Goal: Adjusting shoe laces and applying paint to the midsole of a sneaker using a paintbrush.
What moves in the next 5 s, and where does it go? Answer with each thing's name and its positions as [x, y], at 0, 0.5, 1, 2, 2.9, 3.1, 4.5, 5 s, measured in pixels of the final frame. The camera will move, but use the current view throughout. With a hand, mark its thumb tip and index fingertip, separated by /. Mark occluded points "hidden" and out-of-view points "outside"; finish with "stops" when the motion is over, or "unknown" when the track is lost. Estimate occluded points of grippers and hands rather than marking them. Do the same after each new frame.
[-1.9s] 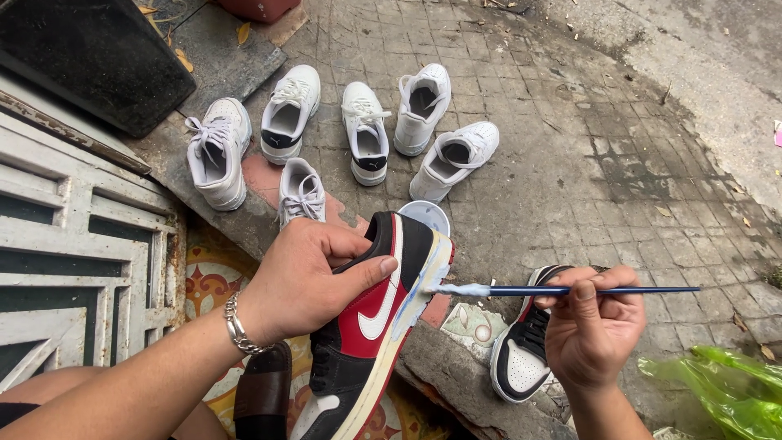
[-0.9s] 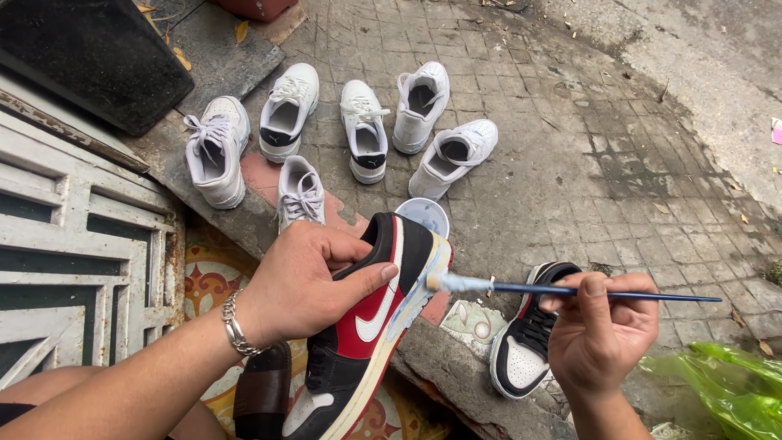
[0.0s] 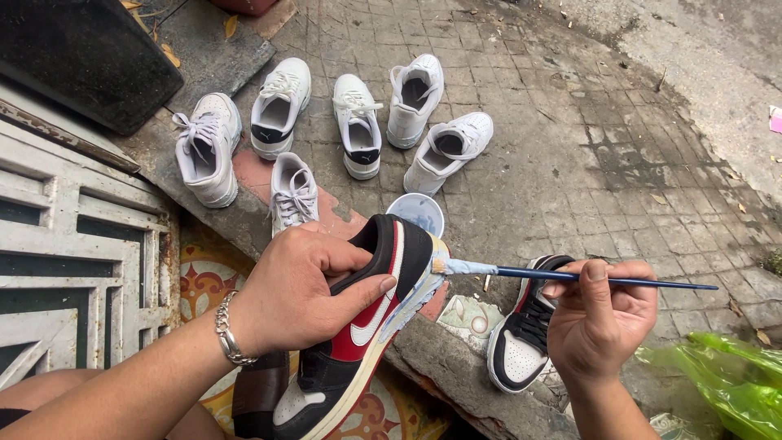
red, black and white Nike sneaker: [357, 332] [355, 337] [358, 325] [324, 274] [362, 264] stops
blue-handled paintbrush: [572, 277] [581, 274] [585, 284] [465, 225] [505, 267] [511, 294] [530, 320] [534, 309]
left hand: [392, 279]/[319, 292] [389, 280]/[313, 294] [380, 261]/[312, 286] [338, 209]/[281, 243] [367, 167]/[328, 204] [366, 164]/[316, 200] [368, 164]/[331, 207] [368, 167]/[313, 204]
right hand: [593, 266]/[603, 276] [597, 264]/[612, 274] [594, 280]/[614, 288] [445, 226]/[456, 227] [529, 266]/[541, 264] [536, 287]/[550, 287] [553, 303]/[564, 311] [545, 296]/[562, 303]

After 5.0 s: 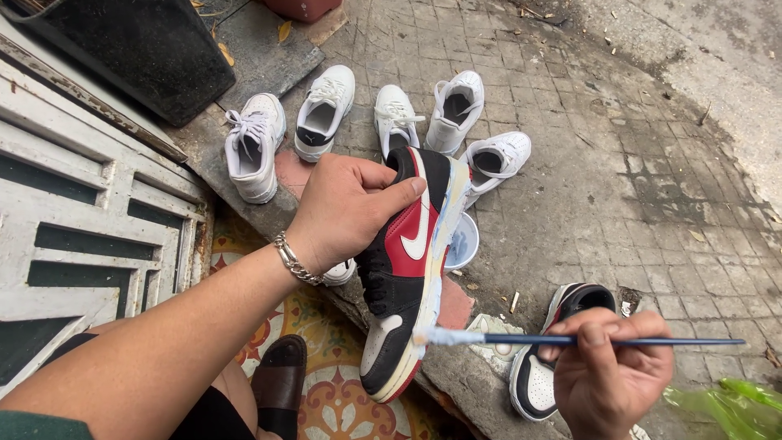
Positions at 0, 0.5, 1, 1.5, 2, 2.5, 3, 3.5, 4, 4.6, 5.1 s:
red, black and white Nike sneaker: [407, 271] [408, 288] [408, 289] [408, 294] [406, 294] [407, 282] [353, 254] [372, 251] [389, 239] [395, 255] [392, 255]
blue-handled paintbrush: [578, 340] [596, 329] [594, 346] [600, 336] [606, 342] [601, 313] [473, 252] [563, 249] [561, 292] [571, 299] [563, 329]
left hand: [422, 183]/[366, 213] [435, 203]/[372, 227] [435, 209]/[370, 227] [438, 217]/[374, 233] [433, 213]/[371, 235] [430, 203]/[364, 223] [348, 289]/[335, 265] [356, 193]/[329, 216] [377, 169]/[345, 190] [386, 179]/[365, 200] [385, 182]/[356, 201]
right hand: [591, 328]/[609, 338] [610, 316]/[628, 328] [604, 328]/[623, 339] [596, 321]/[623, 334] [611, 325]/[636, 343] [615, 301]/[632, 312] [458, 250]/[466, 250] [575, 239]/[582, 247] [603, 285]/[606, 292] [597, 304]/[618, 304] [596, 321]/[612, 323]

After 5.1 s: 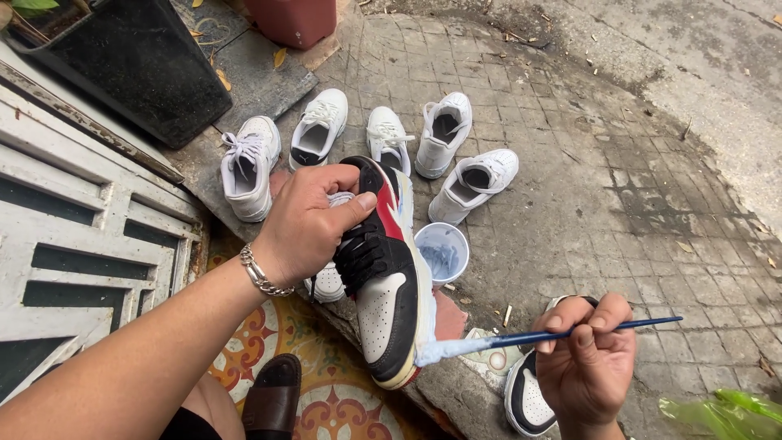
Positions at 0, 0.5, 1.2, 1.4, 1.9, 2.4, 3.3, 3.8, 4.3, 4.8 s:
red, black and white Nike sneaker: [380, 266] [388, 273] [381, 279] [380, 310] [381, 321] [397, 318] [412, 292] [410, 287] stops
blue-handled paintbrush: [549, 336] [550, 308] [567, 280] [514, 266] [526, 261] [586, 294] [634, 344] [634, 353] [643, 356] [639, 385]
left hand: [372, 196]/[345, 215] [379, 205]/[341, 218] [381, 221]/[360, 234] [386, 258]/[365, 269] [368, 321]/[396, 255] [410, 292]/[404, 286] [408, 314]/[426, 282] [409, 318]/[391, 307] [412, 319]/[381, 306] [409, 323]/[378, 311]
right hand: [579, 327]/[595, 329] [575, 310]/[591, 310] [576, 277]/[590, 284] [494, 258]/[504, 262] [511, 250]/[520, 255] [623, 293]/[634, 296] [682, 343]/[689, 347] [678, 345]/[690, 354] [688, 358]/[706, 367] [686, 386]/[705, 390]

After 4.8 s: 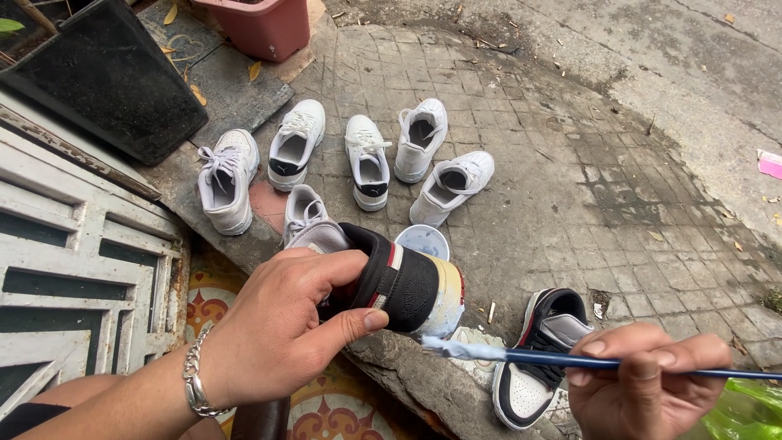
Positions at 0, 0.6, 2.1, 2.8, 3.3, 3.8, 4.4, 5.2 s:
red, black and white Nike sneaker: [384, 284] [389, 293] [341, 230] [360, 248] [363, 247] [369, 246] [380, 244] [382, 251]
blue-handled paintbrush: [605, 363] [596, 299] [543, 264] [546, 317] [552, 337] [554, 318] [563, 334] [555, 350]
left hand: [385, 319]/[355, 310] [382, 338]/[347, 327] [355, 251]/[309, 285] [368, 276]/[304, 304] [368, 280]/[314, 313] [367, 297]/[295, 314] [364, 310]/[280, 298] [361, 323]/[276, 305]
right hand: [646, 359]/[664, 362] [628, 289]/[640, 303] [567, 258]/[571, 269] [568, 323]/[586, 325] [570, 341]/[591, 342] [569, 321]/[591, 323] [589, 323]/[605, 331] [584, 344]/[596, 341]

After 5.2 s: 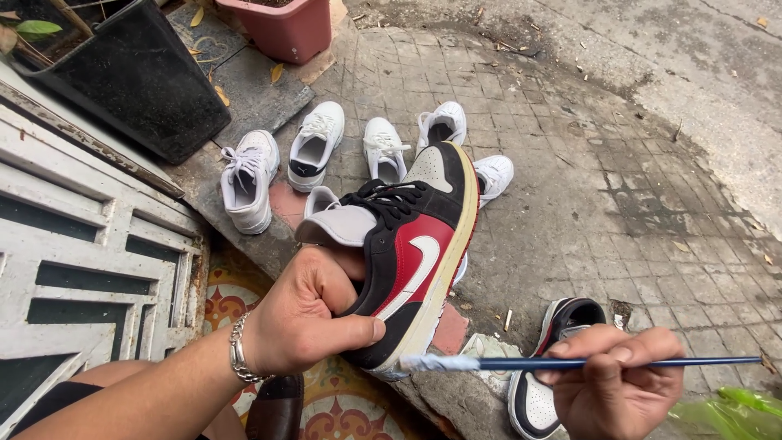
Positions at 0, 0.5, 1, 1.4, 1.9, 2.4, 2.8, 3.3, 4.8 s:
red, black and white Nike sneaker: [406, 257] [412, 265] [355, 198] [378, 232] [395, 261] [400, 266] [404, 264] [406, 261] [408, 252]
blue-handled paintbrush: [580, 363] [606, 306] [465, 271] [519, 268] [551, 290] [575, 310] [586, 315] [558, 350] [616, 299]
left hand: [384, 328]/[301, 307] [387, 333]/[303, 310] [352, 266]/[315, 226] [371, 242]/[370, 205] [389, 262]/[395, 228] [392, 271]/[400, 235] [395, 276]/[405, 239] [397, 275]/[407, 241] [387, 277]/[387, 254]
right hand: [612, 358]/[624, 355] [630, 298]/[643, 310] [448, 271]/[456, 273] [512, 257]/[525, 265] [576, 294]/[594, 295] [586, 318]/[608, 329] [594, 323]/[615, 334] [577, 350]/[598, 357] [631, 292]/[640, 309]

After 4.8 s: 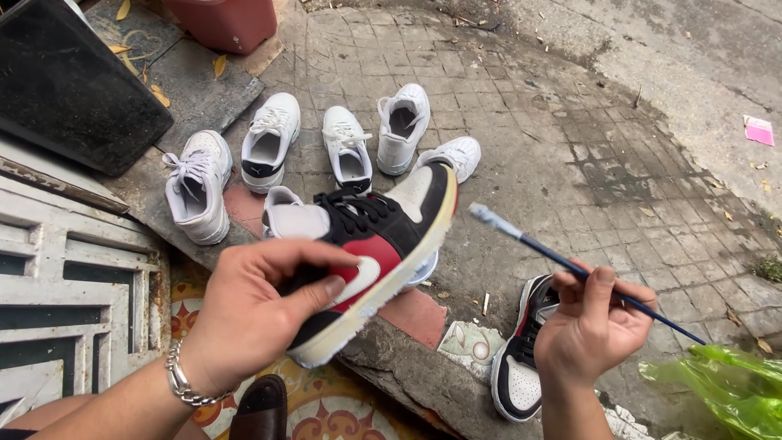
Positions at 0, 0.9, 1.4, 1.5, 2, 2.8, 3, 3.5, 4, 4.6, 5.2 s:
red, black and white Nike sneaker: [367, 253] [332, 221] [355, 255] [362, 258] [365, 258] [371, 258] [369, 261] [371, 266] [317, 205] [344, 233] [371, 239]
blue-handled paintbrush: [586, 276] [482, 256] [540, 268] [541, 269] [541, 291] [550, 285] [562, 275] [567, 266] [442, 269] [539, 252] [588, 271]
left hand: [347, 282]/[344, 259] [309, 238]/[302, 212] [330, 263]/[332, 234] [334, 268]/[336, 238] [336, 271]/[336, 241] [334, 278]/[335, 255] [333, 282]/[334, 258] [334, 288]/[330, 259] [278, 231]/[211, 189] [306, 223]/[274, 202] [309, 250]/[275, 222]
right hand: [601, 269]/[611, 284] [472, 246]/[484, 252] [573, 267]/[583, 272] [573, 269]/[586, 276] [574, 292]/[586, 300] [584, 287]/[597, 295] [592, 281]/[604, 292] [601, 270]/[610, 280] [424, 267]/[430, 268] [565, 248]/[575, 259] [627, 281]/[637, 284]

